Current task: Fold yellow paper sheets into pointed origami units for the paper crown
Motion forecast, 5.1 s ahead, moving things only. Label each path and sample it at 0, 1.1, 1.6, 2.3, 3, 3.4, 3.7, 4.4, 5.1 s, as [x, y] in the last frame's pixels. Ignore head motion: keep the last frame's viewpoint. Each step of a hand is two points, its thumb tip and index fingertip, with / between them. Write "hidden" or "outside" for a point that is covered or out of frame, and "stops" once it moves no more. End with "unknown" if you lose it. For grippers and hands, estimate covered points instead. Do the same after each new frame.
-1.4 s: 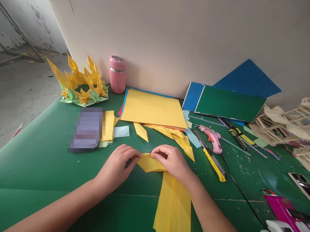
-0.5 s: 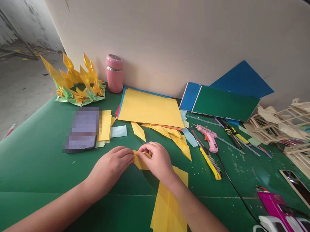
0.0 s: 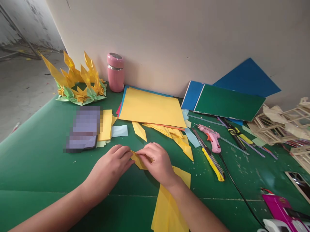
folded yellow pointed paper unit: [139, 161] [139, 162] [138, 162] [139, 163] [145, 163] stops
left hand: [133, 158]/[133, 162] [128, 154]/[129, 159] [128, 155]/[130, 160] [118, 161]/[128, 161] [121, 160]/[131, 161] [120, 159]/[128, 164] [120, 160]/[128, 163] [117, 160]/[127, 163] [122, 161]/[131, 163]
right hand: [140, 152]/[135, 156] [139, 154]/[131, 155] [139, 153]/[131, 156] [139, 154]/[132, 156] [148, 156]/[143, 157] [148, 155]/[149, 163] [149, 159]/[146, 160] [152, 158]/[148, 161] [155, 158]/[154, 165]

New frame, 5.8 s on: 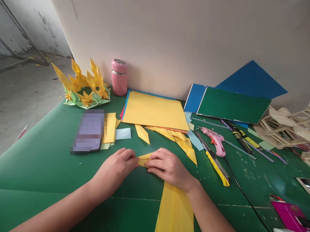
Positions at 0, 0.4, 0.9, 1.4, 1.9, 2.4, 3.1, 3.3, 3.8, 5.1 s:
left hand: [136, 161]/[137, 165] [137, 162]/[136, 167] [137, 161]/[137, 165] [129, 162]/[136, 167] [125, 163]/[134, 164] [135, 159]/[138, 166] [138, 157]/[139, 162] [137, 157]/[138, 163] [136, 156]/[138, 162] [125, 159]/[142, 162]
right hand: [147, 169]/[144, 168] [147, 165]/[146, 167] [146, 165]/[143, 165] [137, 156]/[133, 157] [98, 135]/[100, 138] [137, 155]/[139, 155] [146, 157]/[146, 163] [146, 156]/[147, 162] [146, 157]/[147, 163] [156, 155]/[147, 158]

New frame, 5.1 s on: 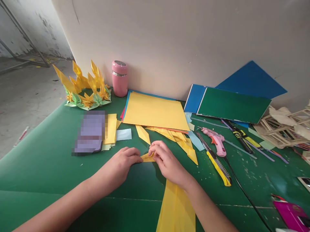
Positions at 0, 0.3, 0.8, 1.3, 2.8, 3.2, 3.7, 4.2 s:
folded yellow pointed paper unit: [147, 158] [147, 158] [146, 158] [147, 157] [152, 151] stops
left hand: [125, 160]/[143, 163] [124, 160]/[141, 164] [142, 158]/[141, 160] [142, 159]/[139, 162] [146, 158]/[143, 165] stops
right hand: [157, 156]/[148, 158] [155, 155]/[145, 158] [151, 160]/[144, 158] [152, 159]/[145, 158] [162, 144]/[158, 143] [165, 143]/[164, 147] [171, 141]/[166, 144] [166, 143]/[166, 144]

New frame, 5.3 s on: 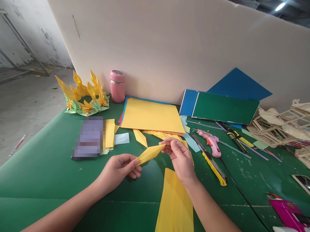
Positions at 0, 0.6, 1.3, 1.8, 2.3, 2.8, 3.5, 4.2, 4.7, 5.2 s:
folded yellow pointed paper unit: [150, 154] [160, 170] [169, 162] [174, 139] [147, 139] [143, 143] [142, 142] [141, 141] [142, 139] [145, 138]
stack of cut yellow paper sheets: [175, 203] [175, 203] [175, 203] [175, 203] [175, 203] [175, 203] [175, 203] [175, 203] [175, 213] [165, 212]
left hand: [144, 160]/[139, 169] [147, 175]/[143, 188] [145, 168]/[140, 185] [140, 157]/[131, 180] [148, 168]/[147, 149] [149, 168]/[146, 149] [145, 166]/[147, 149] [145, 166]/[148, 152] [145, 165]/[150, 149] [152, 164]/[152, 145]
right hand: [170, 142]/[164, 140] [145, 185]/[146, 181] [152, 170]/[156, 170] [159, 144]/[161, 145] [144, 136]/[138, 138] [143, 140]/[135, 135] [146, 140]/[136, 133] [158, 148]/[142, 143] [169, 196]/[161, 162] [165, 195]/[159, 164]

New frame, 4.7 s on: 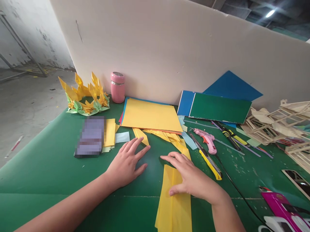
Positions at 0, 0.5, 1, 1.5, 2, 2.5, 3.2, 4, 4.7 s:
yellow rectangular paper sheet: hidden [166, 196] [160, 188] [143, 171] [146, 165] [146, 157] [149, 153] [152, 157] [154, 159]
yellow rectangular paper sheet: hidden hidden hidden [136, 178] [140, 188] stops
stack of cut yellow paper sheets: [174, 202] [165, 203] [159, 206] [160, 203] stops
left hand: [145, 162]/[150, 147] [152, 161]/[151, 143] [152, 158]/[152, 145] [136, 162]/[136, 159] [137, 156]/[136, 160] [136, 158]/[138, 159] [142, 162]/[140, 166] [143, 164]/[139, 161] [142, 167]/[140, 163]
right hand: [169, 190]/[160, 159] [164, 190]/[159, 161] [164, 165]/[162, 162] [157, 157]/[159, 144] [161, 160]/[163, 144] [154, 162]/[151, 161] [147, 158]/[145, 158] [147, 159]/[144, 162] [150, 159]/[150, 161]

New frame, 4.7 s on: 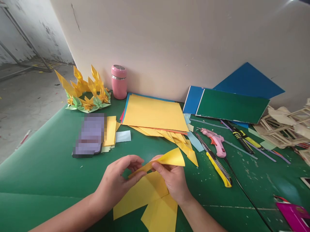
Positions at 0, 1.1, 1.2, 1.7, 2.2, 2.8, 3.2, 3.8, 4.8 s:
yellow rectangular paper sheet: [156, 162] [154, 162] [154, 162] [152, 162] [152, 163] [150, 161] [152, 165] [156, 156] [147, 153]
left hand: [143, 170]/[141, 165] [141, 169]/[152, 172] [141, 169]/[153, 171] [139, 172]/[156, 170] [138, 174]/[155, 169] [137, 173]/[151, 168] [138, 176]/[155, 173] [140, 166]/[144, 170] [136, 161]/[135, 163]
right hand: [152, 162]/[152, 164] [156, 158]/[156, 164] [156, 158]/[156, 164] [157, 158]/[157, 167] [157, 158]/[156, 168] [170, 154]/[166, 148] [155, 160]/[154, 164] [169, 151]/[167, 158] [177, 149]/[176, 148]

